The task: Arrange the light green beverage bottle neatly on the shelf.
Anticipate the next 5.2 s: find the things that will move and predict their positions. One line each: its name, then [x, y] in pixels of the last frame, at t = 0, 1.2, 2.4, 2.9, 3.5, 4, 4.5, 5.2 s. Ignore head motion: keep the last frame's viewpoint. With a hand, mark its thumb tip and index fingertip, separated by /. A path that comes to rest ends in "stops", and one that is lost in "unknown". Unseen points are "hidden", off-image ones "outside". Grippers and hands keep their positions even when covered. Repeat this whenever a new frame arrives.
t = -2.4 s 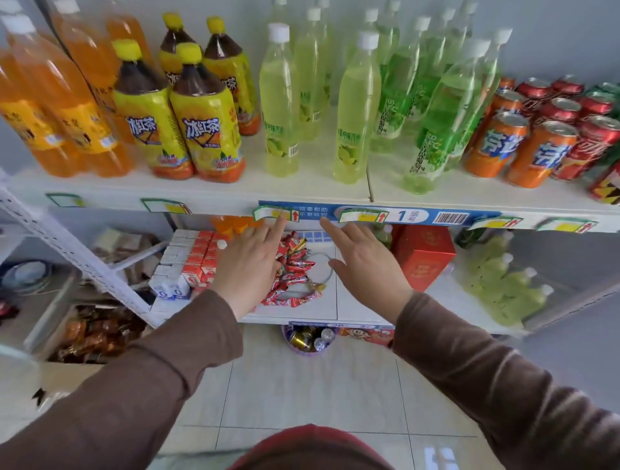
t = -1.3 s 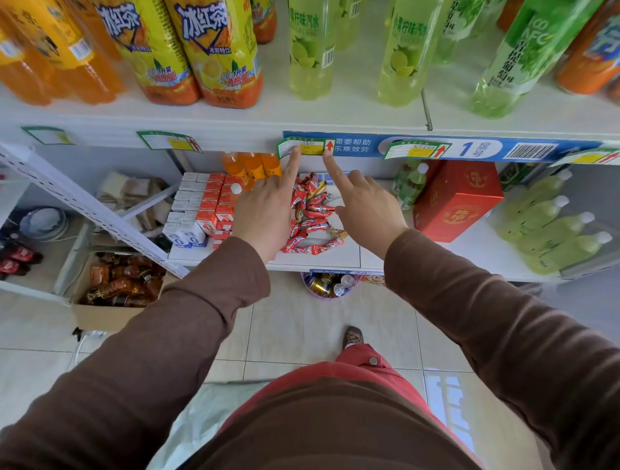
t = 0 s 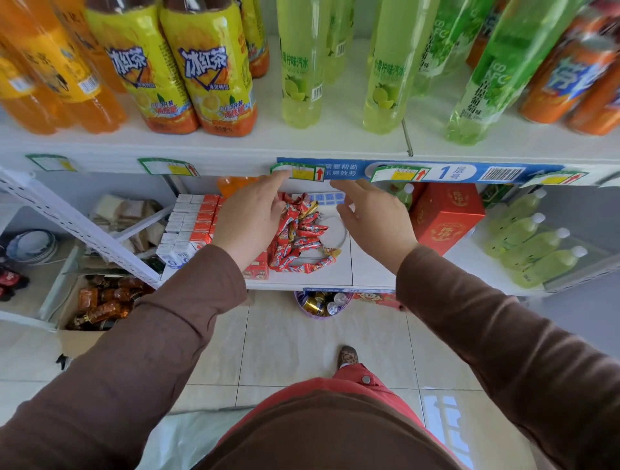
light green lime soda bottle: [303, 58] [308, 26] [299, 17] [293, 35] [292, 42] stops
light green lime soda bottle: [395, 63] [400, 38] [371, 31] [358, 53] [357, 53] stops
light green lime soda bottle: [338, 41] [338, 41] [338, 41] [338, 41] [338, 41] [338, 41] [338, 41] [318, 41]
left hand: [280, 199]/[288, 167] outside outside outside [305, 16]/outside outside outside outside
right hand: [343, 202]/[335, 175] [364, 100]/[394, 82] [348, 108]/[359, 72] [337, 120]/[352, 79] [339, 122]/[351, 79] [388, 59]/[404, 27] [372, 43]/[420, 13] [365, 45]/[403, 22]

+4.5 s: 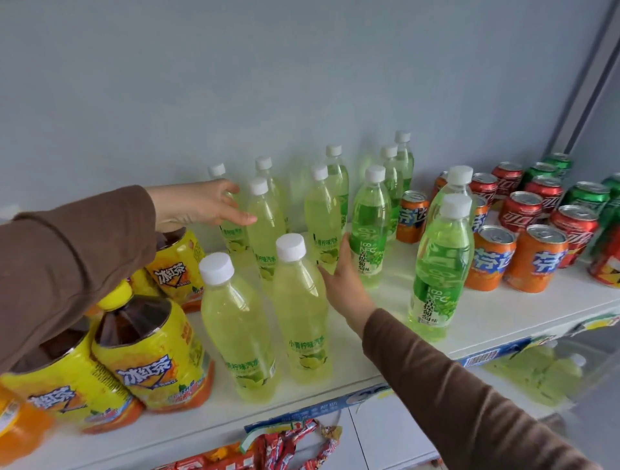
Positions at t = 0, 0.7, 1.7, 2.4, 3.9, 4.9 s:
light green lime soda bottle: [265, 231] [267, 233] [244, 194] [246, 234] [237, 249] [234, 250]
light green lime soda bottle: [324, 218] [320, 214] [298, 165] [304, 210] [302, 234] [290, 227]
left hand: [262, 227]/[241, 192] [277, 228]/[280, 204] [253, 143]/[252, 149] [260, 217]/[257, 198] [236, 245]/[243, 227] [233, 251]/[240, 228]
right hand: [314, 266]/[346, 231] [307, 257]/[334, 231] [286, 203]/[319, 176] [298, 263]/[308, 231] [313, 247]/[298, 249] [312, 255]/[295, 255]

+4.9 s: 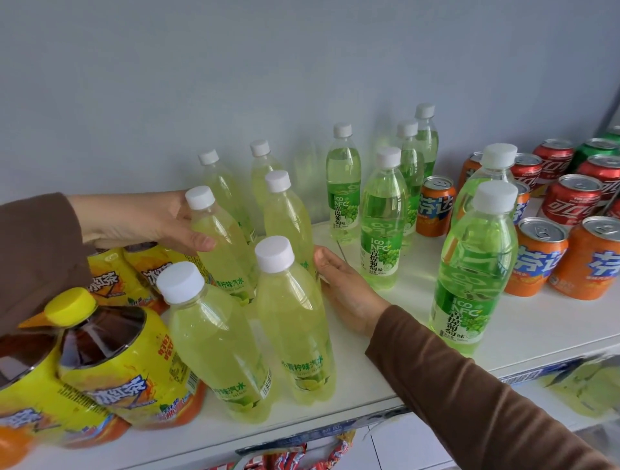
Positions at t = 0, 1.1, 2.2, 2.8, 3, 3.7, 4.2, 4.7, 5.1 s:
light green lime soda bottle: [223, 250] [213, 240] stops
light green lime soda bottle: [225, 194] [228, 195] [204, 149] [195, 104] [201, 123] [221, 186] stops
light green lime soda bottle: [264, 174] [264, 174] [257, 111] [258, 71] [266, 99] [272, 179] [277, 189] stops
left hand: [221, 252]/[232, 224] [230, 189]/[227, 174] [201, 113]/[204, 111] [189, 43]/[191, 53] [201, 76]/[199, 77] [232, 183]/[228, 163] [236, 190]/[234, 174] [230, 187]/[231, 177] [226, 179]/[225, 176]
right hand: [316, 253]/[298, 252] [289, 211]/[286, 209] [240, 66]/[250, 67] outside/[251, 21] [248, 41]/[259, 52] [254, 171]/[270, 158] [263, 180]/[276, 162] [265, 182]/[281, 162] [262, 180]/[283, 161]

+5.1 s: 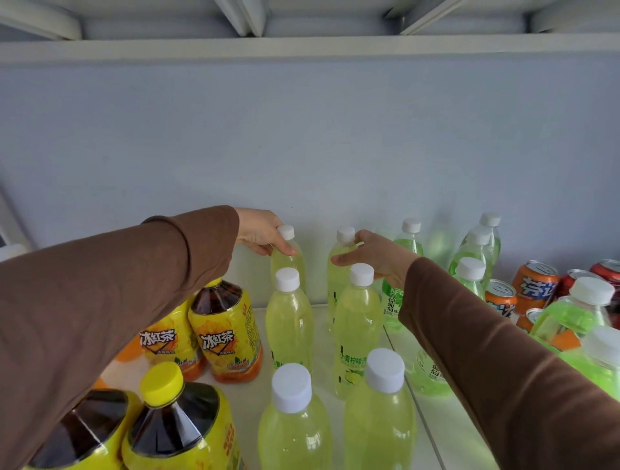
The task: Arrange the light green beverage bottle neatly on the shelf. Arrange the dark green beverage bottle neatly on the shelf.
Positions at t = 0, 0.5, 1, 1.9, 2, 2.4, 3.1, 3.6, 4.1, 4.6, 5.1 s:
dark green grape soda bottle: [593, 363] [593, 363] [593, 363] [593, 363] [593, 363] [593, 363] [593, 363] [593, 363] [593, 363] [593, 363] outside
left hand: [295, 253]/[290, 248] [298, 244]/[286, 219] [308, 231]/[303, 185] outside outside outside outside outside outside outside/[529, 454] outside/[558, 362]
right hand: [329, 260]/[346, 242] [338, 252]/[352, 230] [388, 246]/[394, 198] outside outside outside outside outside outside outside [565, 430]/[575, 381]

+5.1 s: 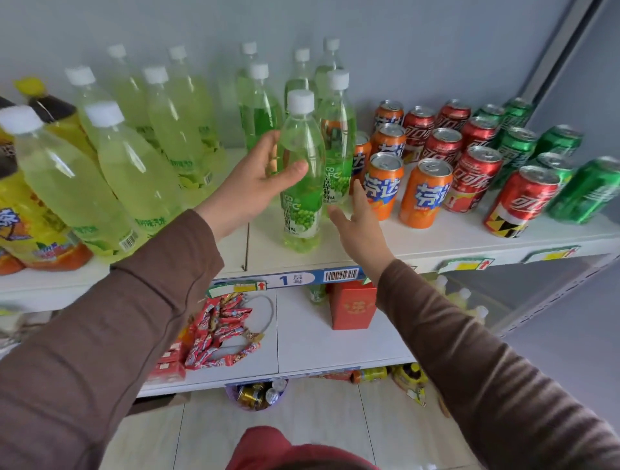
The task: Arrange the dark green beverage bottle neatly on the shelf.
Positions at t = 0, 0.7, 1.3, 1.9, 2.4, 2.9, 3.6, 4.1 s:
dark green grape soda bottle: [301, 174] [282, 170] [283, 170] [273, 164] [271, 162] [265, 182] [261, 185] [262, 188]
dark green grape soda bottle: [336, 141] [333, 148] [327, 152] [331, 148] [329, 155] [319, 174] stops
left hand: [310, 166]/[300, 140] [293, 145]/[274, 119] [294, 151]/[286, 116] [283, 99]/[266, 92] [285, 111]/[277, 95] [274, 164]/[275, 124] [278, 153]/[276, 124] [246, 11]/[254, 31]
right hand: [330, 207]/[358, 180] [304, 203]/[335, 178] [319, 176]/[329, 162] [337, 153]/[326, 157] [329, 174]/[323, 169] [316, 198]/[311, 184] [318, 205]/[309, 190] [346, 108]/[322, 111]

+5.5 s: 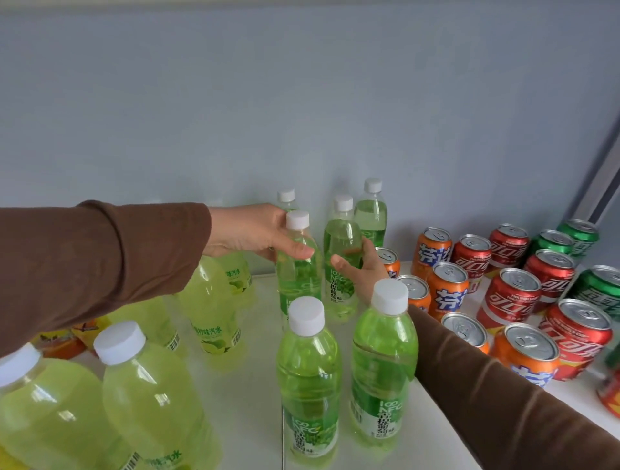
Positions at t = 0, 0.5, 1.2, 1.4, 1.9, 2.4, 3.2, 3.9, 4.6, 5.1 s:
dark green grape soda bottle: [298, 269] [289, 232] [294, 263] [295, 272] stops
dark green grape soda bottle: [342, 257] [351, 215] [343, 261] [343, 270] [346, 278] stops
dark green grape soda bottle: [286, 202] [286, 202] [286, 202] [286, 202] [286, 202] [286, 202] [286, 202] [288, 224] [286, 161] [286, 174]
dark green grape soda bottle: [371, 215] [371, 215] [371, 215] [371, 215] [371, 215] [371, 215] [371, 215] [369, 219] [359, 170] [354, 180]
left hand: [311, 255]/[314, 247] [306, 182]/[302, 188] [307, 240]/[310, 232] [310, 258]/[311, 244] [311, 270]/[314, 251] [305, 273]/[315, 254] [286, 223]/[286, 195] [299, 234]/[293, 220] [294, 124]/[291, 127] [295, 141]/[289, 143]
right hand: [332, 258]/[347, 241] [357, 198]/[341, 198] [340, 264]/[338, 242] [340, 277]/[338, 257] [338, 284]/[344, 260] [343, 286]/[337, 256] [376, 241]/[376, 210] [354, 240]/[360, 224] [357, 155]/[350, 162] [350, 169]/[344, 172]

